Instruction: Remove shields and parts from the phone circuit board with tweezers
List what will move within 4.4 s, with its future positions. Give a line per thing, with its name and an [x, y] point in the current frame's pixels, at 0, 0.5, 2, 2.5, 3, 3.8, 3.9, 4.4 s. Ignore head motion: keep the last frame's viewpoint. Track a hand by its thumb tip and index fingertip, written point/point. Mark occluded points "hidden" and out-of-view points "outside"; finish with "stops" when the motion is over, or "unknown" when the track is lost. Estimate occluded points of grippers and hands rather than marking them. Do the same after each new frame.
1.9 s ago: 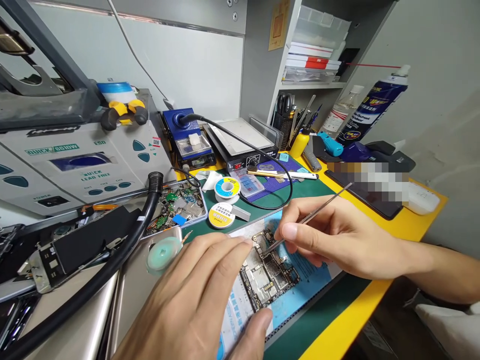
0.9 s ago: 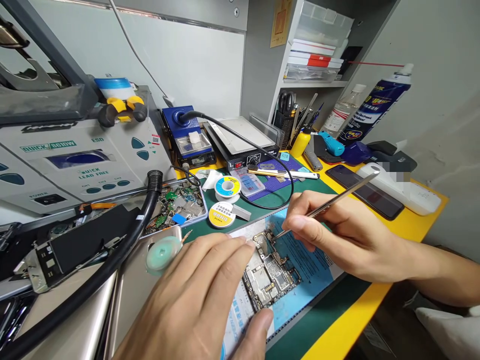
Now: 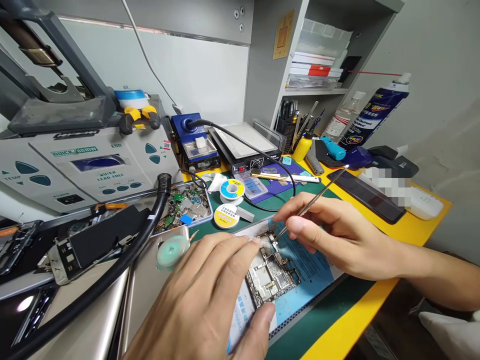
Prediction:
metal tweezers: [311, 203] [323, 202] [284, 196] [296, 205] [295, 205] [294, 207] [293, 210] [290, 214]
left hand: [251, 286]/[261, 247] [249, 284]/[259, 246] [253, 289]/[260, 244] [254, 292]/[264, 243] [250, 297]/[258, 240] [272, 288]/[275, 229] [262, 290]/[268, 236] [247, 290]/[252, 271]
right hand: [283, 220]/[282, 233] [284, 227]/[293, 243] [252, 229]/[263, 242] [263, 227]/[264, 239] [266, 230]/[261, 227] [262, 232]/[261, 246] [259, 234]/[256, 247] [254, 245]/[254, 254]

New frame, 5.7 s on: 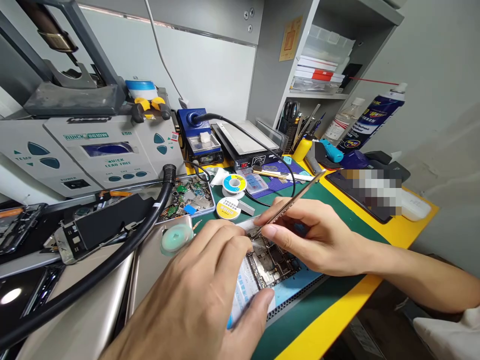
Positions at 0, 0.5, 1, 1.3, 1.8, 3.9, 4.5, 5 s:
metal tweezers: [289, 204] [287, 208] [289, 205] [286, 204] [278, 207] [282, 214] stops
left hand: [250, 276]/[258, 256] [255, 281]/[258, 252] [263, 270]/[257, 245] [248, 278]/[251, 260] [244, 278]/[250, 255] [204, 253]/[213, 272] [206, 254]/[217, 278] [204, 256]/[217, 276]
right hand: [258, 231]/[255, 233] [261, 231]/[255, 218] [292, 200]/[296, 198] [298, 195]/[295, 191] [289, 189]/[285, 201] [311, 116]/[314, 114] [291, 123]/[295, 119] [283, 139]/[285, 130]

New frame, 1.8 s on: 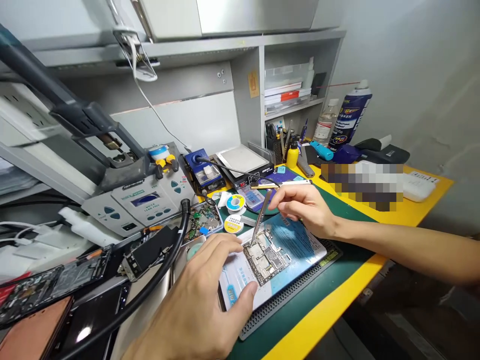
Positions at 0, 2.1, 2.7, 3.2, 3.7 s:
left hand: [244, 275]/[246, 257] [210, 258]/[217, 270] [211, 258]/[221, 274] [210, 260]/[220, 272] [215, 263]/[223, 275]
right hand: [268, 201]/[272, 210] [288, 130]/[292, 127] [275, 139]/[279, 133] [271, 153]/[272, 145] [270, 192]/[269, 184]

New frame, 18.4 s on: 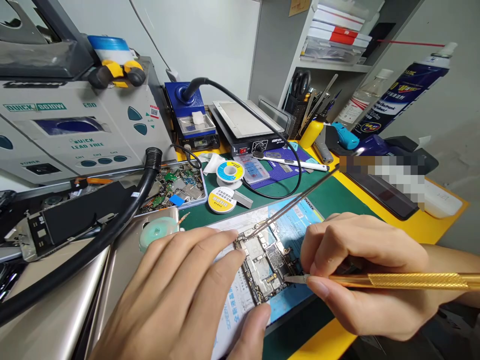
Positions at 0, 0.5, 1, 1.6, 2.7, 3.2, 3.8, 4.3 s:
gold-handled craft knife: [394, 281] [392, 279] [389, 275] [386, 275] [381, 275] [378, 271] [377, 270] [372, 270]
right hand: [301, 279]/[330, 290] [301, 274]/[332, 287] [297, 277]/[330, 287] [293, 272]/[320, 282] [294, 273]/[317, 284] [292, 270]/[311, 280] [292, 267]/[309, 275] [290, 265]/[307, 274]

